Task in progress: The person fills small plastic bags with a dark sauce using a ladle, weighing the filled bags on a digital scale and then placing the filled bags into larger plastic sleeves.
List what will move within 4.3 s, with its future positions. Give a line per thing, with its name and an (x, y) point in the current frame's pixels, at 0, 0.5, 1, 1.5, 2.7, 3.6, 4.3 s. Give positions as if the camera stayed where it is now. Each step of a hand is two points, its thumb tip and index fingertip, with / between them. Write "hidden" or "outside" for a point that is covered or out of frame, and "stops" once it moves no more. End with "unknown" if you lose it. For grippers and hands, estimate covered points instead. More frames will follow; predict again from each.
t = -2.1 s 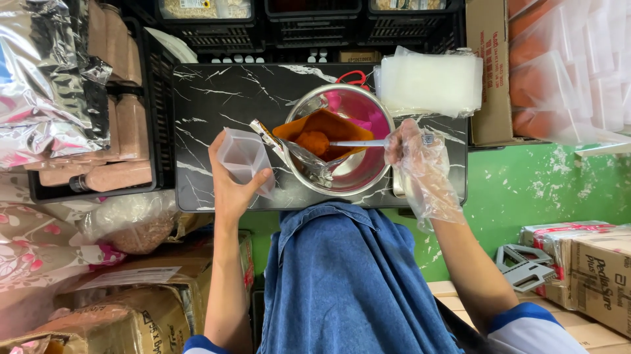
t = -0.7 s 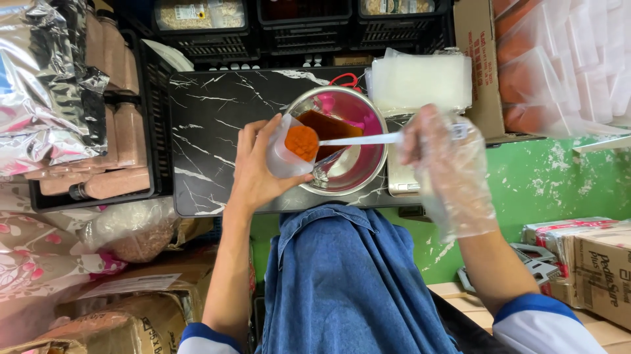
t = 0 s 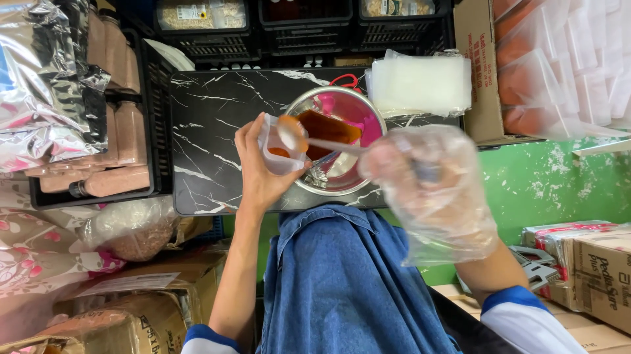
small clear plastic pouch: (282, 148) (248, 156) (247, 158) (247, 154) (266, 152) (281, 148) (237, 158)
long-handled metal ladle: (340, 147) (346, 146) (338, 151) (357, 138) (372, 132) (331, 158) (335, 151)
left hand: (313, 166)/(262, 115) (280, 164)/(223, 131) (278, 167)/(224, 133) (279, 164)/(225, 128) (285, 176)/(258, 125) (312, 166)/(258, 120) (273, 165)/(210, 132)
right hand: (395, 148)/(391, 179) (354, 162)/(354, 164) (363, 125)/(355, 147) (412, 111)/(384, 141) (469, 90)/(423, 131) (430, 146)/(403, 157) (325, 148)/(330, 165)

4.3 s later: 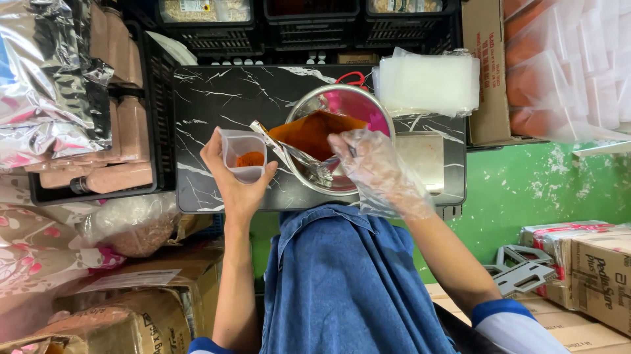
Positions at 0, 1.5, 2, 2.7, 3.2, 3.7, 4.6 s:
small clear plastic pouch: (245, 155) (258, 146) (263, 147) (288, 147) (294, 140) (272, 140) (239, 145)
long-handled metal ladle: (345, 150) (371, 134) (380, 135) (386, 138) (339, 155) (409, 135) (370, 139)
left hand: (281, 163)/(218, 128) (289, 159)/(235, 118) (291, 160)/(241, 119) (312, 171)/(280, 114) (326, 158)/(272, 108) (298, 151)/(249, 111) (258, 148)/(207, 108)
right hand: (335, 147)/(339, 164) (421, 118)/(408, 144) (437, 116)/(421, 144) (456, 110)/(431, 149) (347, 166)/(341, 175) (509, 185)/(471, 154) (410, 114)/(401, 133)

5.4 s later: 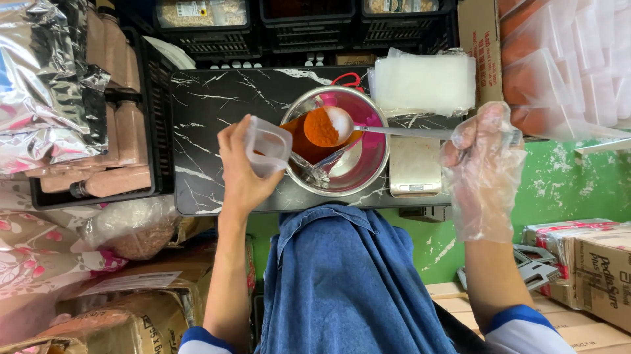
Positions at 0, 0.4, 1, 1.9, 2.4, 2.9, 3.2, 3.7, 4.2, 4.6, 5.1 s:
small clear plastic pouch: (266, 147) (296, 140) (267, 141) (454, 191) (451, 158) (455, 157) (455, 157) (460, 157) (322, 217) (237, 167) (248, 158)
long-handled metal ladle: (399, 132) (347, 166) (390, 156) (379, 139) hidden hidden hidden hidden (373, 148) (327, 142) (345, 141)
left hand: (283, 166)/(251, 117) (320, 160)/(276, 109) (294, 154)/(248, 112) (468, 216)/(475, 147) (465, 187)/(457, 125) (441, 199)/(409, 126) (420, 190)/(419, 136) (460, 182)/(464, 133) (343, 240)/(330, 177) (259, 170)/(225, 146) (271, 167)/(235, 135)
right hand: (496, 123)/(482, 130) (373, 180)/(382, 206) (400, 191)/(399, 199) (449, 176)/(430, 171) (475, 156)/(460, 148) (507, 155)/(490, 150) (509, 162)/(494, 157) (509, 173)/(498, 169) (374, 165)/(375, 138) (316, 139)/(316, 141) (399, 142)/(387, 148)

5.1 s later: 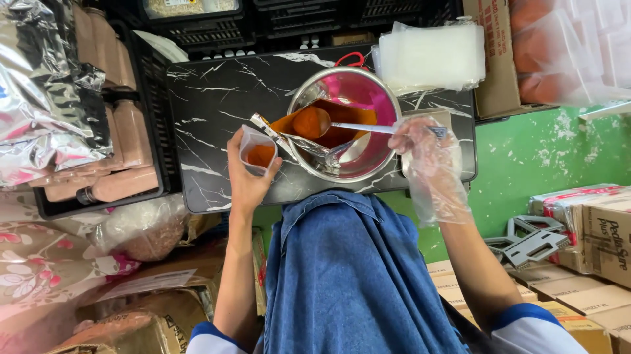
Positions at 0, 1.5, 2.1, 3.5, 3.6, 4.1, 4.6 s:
small clear plastic pouch: (258, 152) (318, 133) (315, 135) (441, 172) (489, 170) (486, 137) (500, 135)
long-handled metal ladle: (363, 128) (380, 159) (403, 144) hidden hidden hidden hidden
left hand: (282, 160)/(243, 129) (332, 156)/(301, 103) (329, 152)/(297, 101) (456, 186)/(413, 102) (476, 190)/(438, 100) (494, 158)/(481, 100) (469, 167)/(417, 102)
right hand: (416, 124)/(403, 131) (402, 167)/(386, 181) (454, 144)/(426, 154) (587, 201)/(533, 159) outside/(530, 125) (532, 129)/(506, 112) (563, 134)/(528, 113)

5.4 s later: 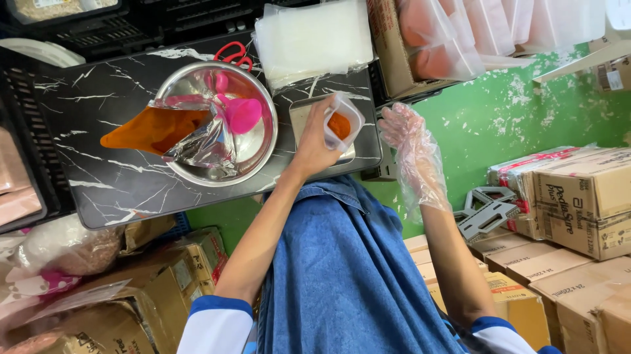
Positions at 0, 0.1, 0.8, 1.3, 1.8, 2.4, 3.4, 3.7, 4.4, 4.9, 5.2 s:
small clear plastic pouch: (341, 123) (339, 129) (58, 192) (109, 173) (108, 169) (113, 169) (118, 159) (121, 159) (152, 147) (147, 146) (120, 162)
long-handled metal ladle: hidden hidden (189, 126) (178, 130) (168, 138) (177, 135) (200, 135) (223, 127) (112, 182) (180, 148) (151, 147)
left hand: (350, 147)/(336, 94) (348, 149)/(336, 105) (109, 194)/(46, 171) (159, 186)/(78, 151) (155, 187)/(76, 143) (155, 184)/(77, 142) (144, 169)/(76, 128) (144, 167)/(80, 128) (172, 162)/(99, 119) (163, 162)/(93, 119) (136, 173)/(71, 129)
right hand: (404, 101)/(387, 105) (388, 97)/(375, 106) (184, 140)/(178, 120) (172, 121)/(172, 122) (212, 128)/(207, 140) (218, 111)/(209, 121) (250, 113)/(241, 127) (282, 106)/(273, 118) (150, 196)/(147, 203) (234, 164)/(231, 168) (176, 155)/(173, 155)

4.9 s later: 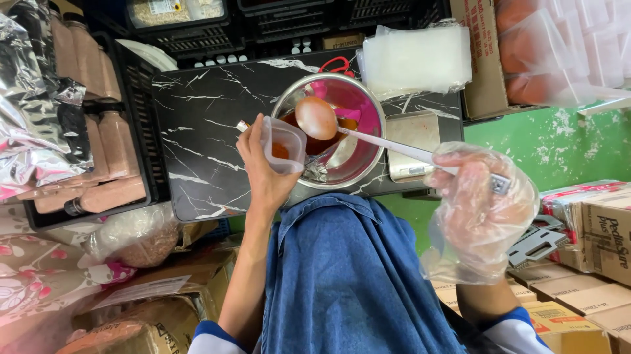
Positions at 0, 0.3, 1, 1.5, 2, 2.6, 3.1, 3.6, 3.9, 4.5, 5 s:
small clear plastic pouch: (283, 146) (270, 158) (454, 145) (445, 142) (445, 142) (445, 142) (411, 181) (237, 182) (245, 175) (246, 172) (251, 170)
long-handled metal ladle: (392, 147) (349, 144) hidden hidden hidden hidden hidden (337, 135) (349, 124) (357, 135) (354, 142)
left hand: (299, 161)/(260, 117) (296, 169)/(253, 124) (474, 167)/(472, 106) (454, 189)/(416, 114) (422, 190)/(386, 133) (464, 188)/(449, 106) (434, 202)/(408, 146) (264, 185)/(223, 168) (280, 186)/(220, 155) (284, 191)/(217, 148) (285, 184)/(223, 145)
right hand: (465, 164)/(446, 168) (375, 153)/(367, 153) (493, 158)/(485, 129) (516, 146)/(511, 119) (497, 155)/(509, 129) (498, 158)/(510, 133) (449, 144)/(455, 117) (335, 137)/(327, 133) (342, 122)/(333, 124) (403, 128)/(391, 137) (397, 135)/(384, 143)

